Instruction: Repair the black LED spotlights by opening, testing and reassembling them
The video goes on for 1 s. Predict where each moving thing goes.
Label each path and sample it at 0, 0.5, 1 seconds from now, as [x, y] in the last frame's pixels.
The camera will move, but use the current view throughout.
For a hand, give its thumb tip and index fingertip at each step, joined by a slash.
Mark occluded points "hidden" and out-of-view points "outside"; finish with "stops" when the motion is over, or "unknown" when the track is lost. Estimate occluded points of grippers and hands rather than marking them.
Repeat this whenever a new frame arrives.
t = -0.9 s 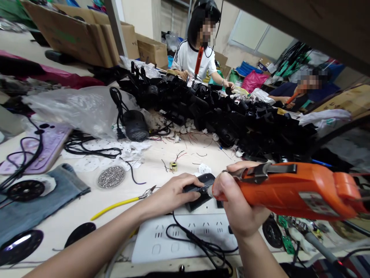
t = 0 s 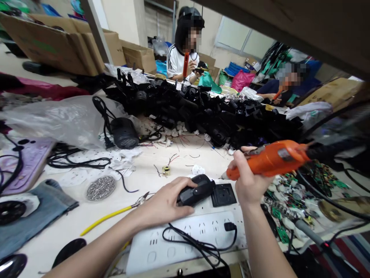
orange electric screwdriver: [267, 162] [285, 167] [285, 167]
black LED spotlight with cord: [194, 192] [195, 199] outside
left hand: [193, 206]/[197, 189] [194, 200]/[191, 184] outside
right hand: [236, 152]/[243, 152] [260, 204]/[262, 195] outside

